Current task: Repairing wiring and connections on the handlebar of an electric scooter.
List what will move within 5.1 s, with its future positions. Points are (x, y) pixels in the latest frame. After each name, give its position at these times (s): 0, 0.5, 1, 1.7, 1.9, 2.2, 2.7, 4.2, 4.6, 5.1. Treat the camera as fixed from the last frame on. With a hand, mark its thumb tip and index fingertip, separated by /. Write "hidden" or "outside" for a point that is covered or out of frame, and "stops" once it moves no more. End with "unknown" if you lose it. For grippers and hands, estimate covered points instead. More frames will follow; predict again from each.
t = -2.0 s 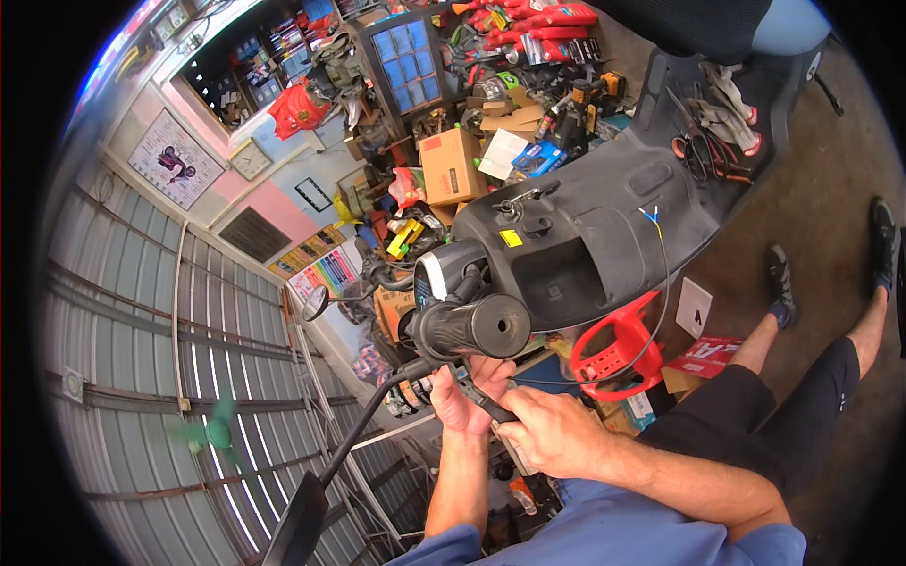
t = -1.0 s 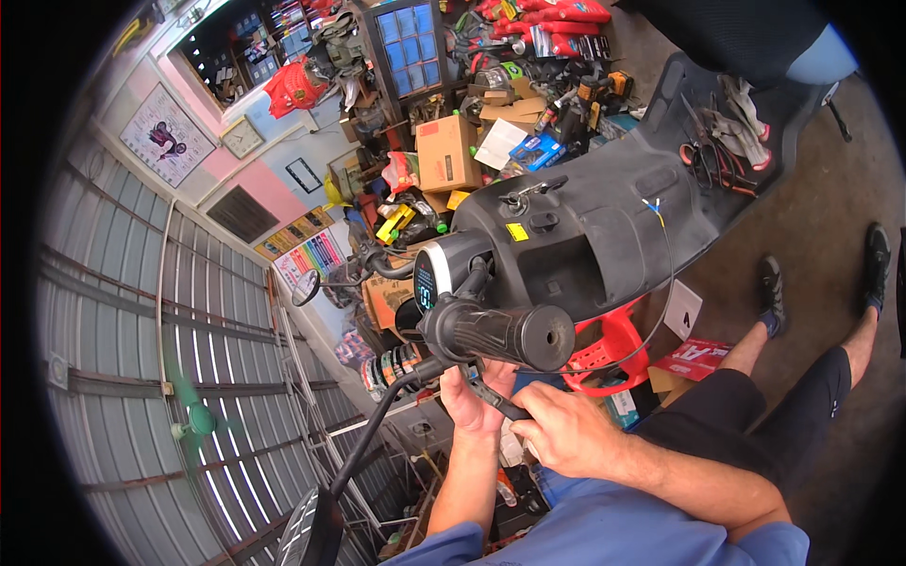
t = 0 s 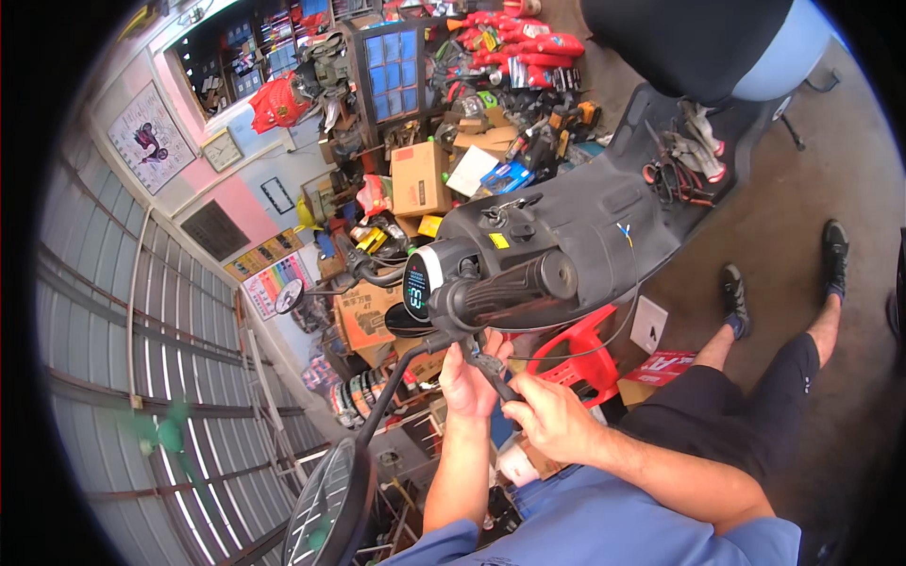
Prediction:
thin black cable with blue and yellow wire ends: (620, 330) (634, 317) (652, 302) (619, 309) (617, 313) (623, 319) (631, 317) hidden hidden hidden
black brake lever: (500, 383) (454, 415) (428, 432) (441, 418) (440, 416) (436, 414) (437, 408) (439, 397) hidden hidden
left hand: (454, 339)/(474, 337) (462, 328)/(476, 321) (463, 331)/(476, 342) (465, 328)/(478, 339) (467, 328)/(479, 339) (467, 329)/(479, 339) (466, 328)/(479, 338) (463, 310)/(497, 310) stops
right hand: (510, 410)/(522, 399) (515, 392)/(518, 396) (515, 399)/(513, 415) (525, 395)/(528, 419) (525, 393)/(532, 419) (524, 389)/(534, 419) (524, 374)/(540, 407) (508, 351)/(528, 378) (530, 339)/(558, 353) (527, 345)/(556, 363)

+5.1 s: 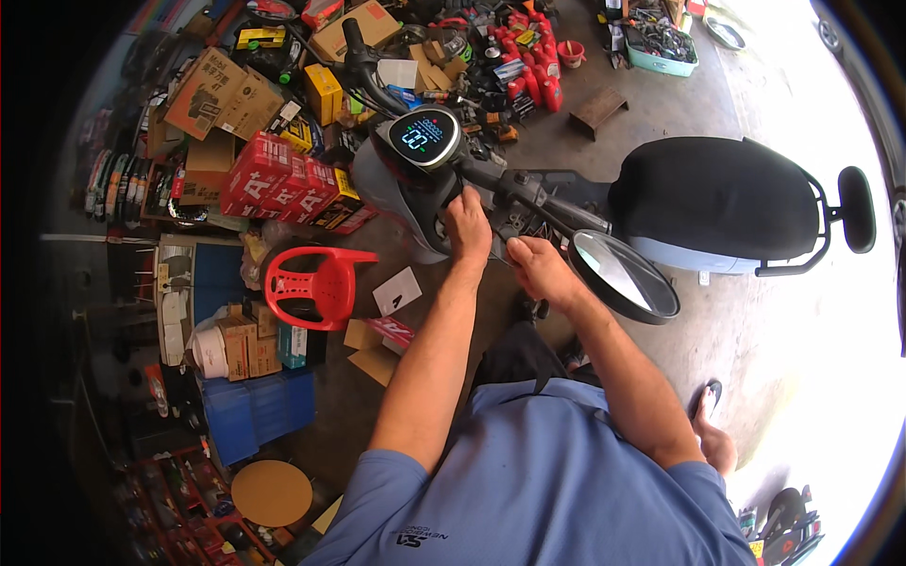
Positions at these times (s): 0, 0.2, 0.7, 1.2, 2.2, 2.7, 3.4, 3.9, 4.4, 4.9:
thin black cable with blue and yellow wire ends: hidden hidden (511, 267) (511, 268) hidden hidden hidden (479, 232) stops
left hand: (468, 188)/(481, 208) (468, 188)/(480, 208) (469, 189)/(482, 206) (469, 186)/(483, 209) (440, 213)/(447, 213) (478, 277)/(486, 278) (456, 332)/(459, 332) (397, 365)/(400, 367) (405, 367)/(408, 369) (409, 312)/(413, 311)
right hand: (512, 246)/(517, 267) (511, 241)/(516, 262) (516, 237)/(521, 258) (512, 233)/(522, 254) (569, 260)/(559, 253) (616, 337)/(613, 342) (540, 309)/(541, 311) (514, 265)/(517, 261) (509, 252)/(510, 245) (429, 286)/(433, 279)

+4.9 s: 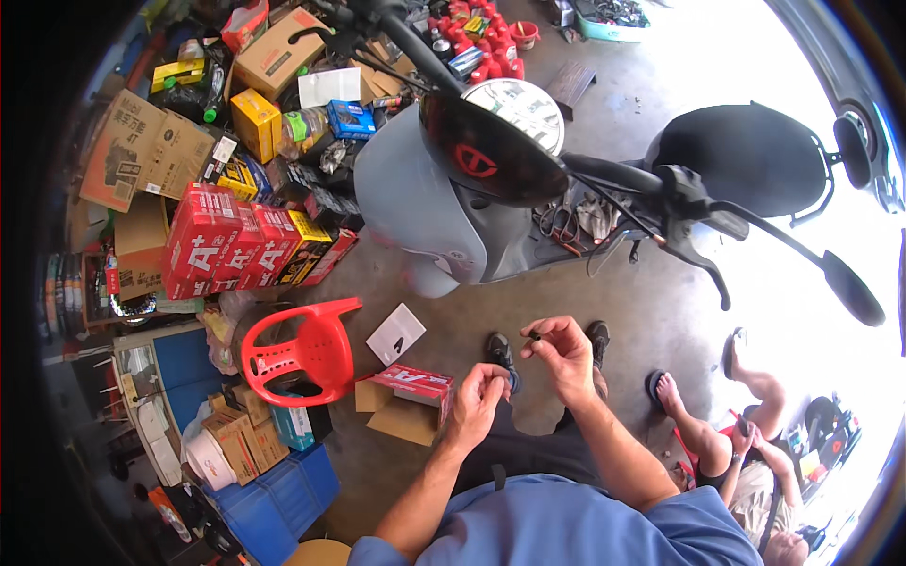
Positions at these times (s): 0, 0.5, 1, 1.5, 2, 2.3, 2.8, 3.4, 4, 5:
thin black cable with blue and yellow wire ends: (600, 258) (578, 253) (561, 249) (558, 285) (595, 257) (619, 238) (619, 238) (619, 238) (583, 247) (568, 258)
black scissors: hidden hidden hidden hidden hidden hidden hidden (568, 267) (643, 378) (616, 343)
small black rubber cap: (535, 335) (583, 372) hidden hidden hidden hidden hidden hidden hidden hidden
left hand: (502, 379)/(504, 375) (581, 367)/(579, 368) (627, 254)/(619, 244) (637, 302)/(636, 298) (588, 325)/(599, 324) (538, 334)/(553, 339) (496, 407)/(502, 411) (534, 353)/(529, 344) (622, 282)/(612, 263) (574, 314)/(590, 306)
right hand: (536, 340)/(541, 329) (591, 376)/(596, 365) (687, 364)/(683, 360) (670, 353)/(665, 350) (603, 344)/(600, 340) (574, 340)/(572, 331) (559, 236)/(567, 230) (574, 263)/(579, 262) (634, 391)/(638, 399) (613, 359)/(616, 364)

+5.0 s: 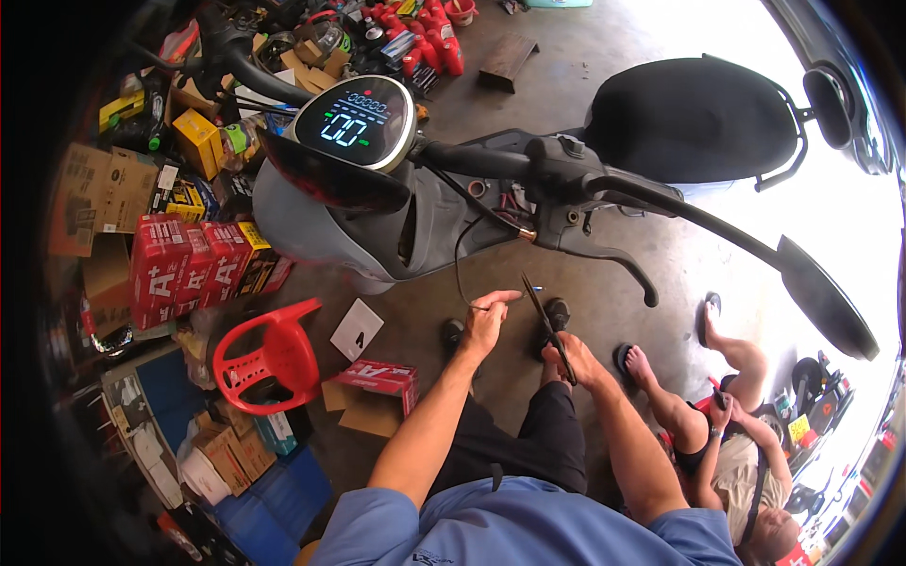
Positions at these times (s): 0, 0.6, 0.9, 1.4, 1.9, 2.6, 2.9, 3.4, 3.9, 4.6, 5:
thin black cable with blue and yellow wire ends: (457, 258) (474, 256) (456, 254) (491, 287) (474, 272) (430, 415) (390, 460) (336, 516) (331, 529) (368, 485) (353, 518)
black scissors: (551, 333) (535, 340) (525, 310) hidden hidden hidden hidden hidden hidden hidden hidden
small black rubber cap: hidden hidden hidden hidden hidden hidden hidden (357, 383) (376, 406) (394, 395) (377, 404)
left hand: (499, 306)/(518, 295) (472, 303)/(486, 301) (468, 314)/(473, 314) (466, 359)/(470, 361) (452, 367)/(451, 372) (417, 421)/(412, 419) (392, 424)/(392, 423) (347, 394)/(339, 370) (368, 404)/(362, 369) (393, 390)/(401, 376) (366, 402)/(371, 392)
right hand: (547, 351)/(554, 355) (534, 356)/(543, 361) (520, 326)/(537, 320) (508, 196)/(522, 192) (488, 241)/(488, 239) (425, 425)/(427, 417) (406, 430)/(406, 421) (399, 410)/(397, 400) (404, 415)/(396, 403) (400, 409)/(402, 398) (400, 419)/(402, 406)

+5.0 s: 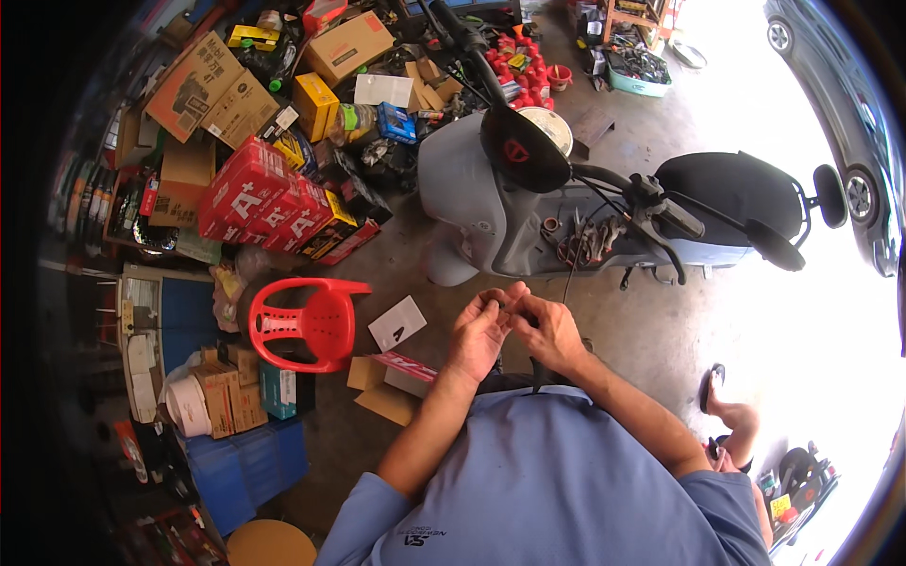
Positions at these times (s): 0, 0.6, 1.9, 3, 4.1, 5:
thin black cable with blue and yellow wire ends: (569, 277) (570, 280) (501, 306) (506, 260) (559, 228) (563, 234)
small black rubber cap: (503, 306) (513, 306) (527, 305) hidden hidden hidden
left hand: (495, 302)/(504, 294) (506, 306)/(514, 299) (461, 305)/(462, 305) (412, 308)/(414, 309) (609, 193)/(605, 190) (618, 199)/(618, 194)
right hand: (517, 319)/(517, 315) (521, 316)/(522, 311) (533, 313)/(532, 302) (585, 204)/(576, 204) (594, 203)/(589, 200) (598, 197)/(586, 198)

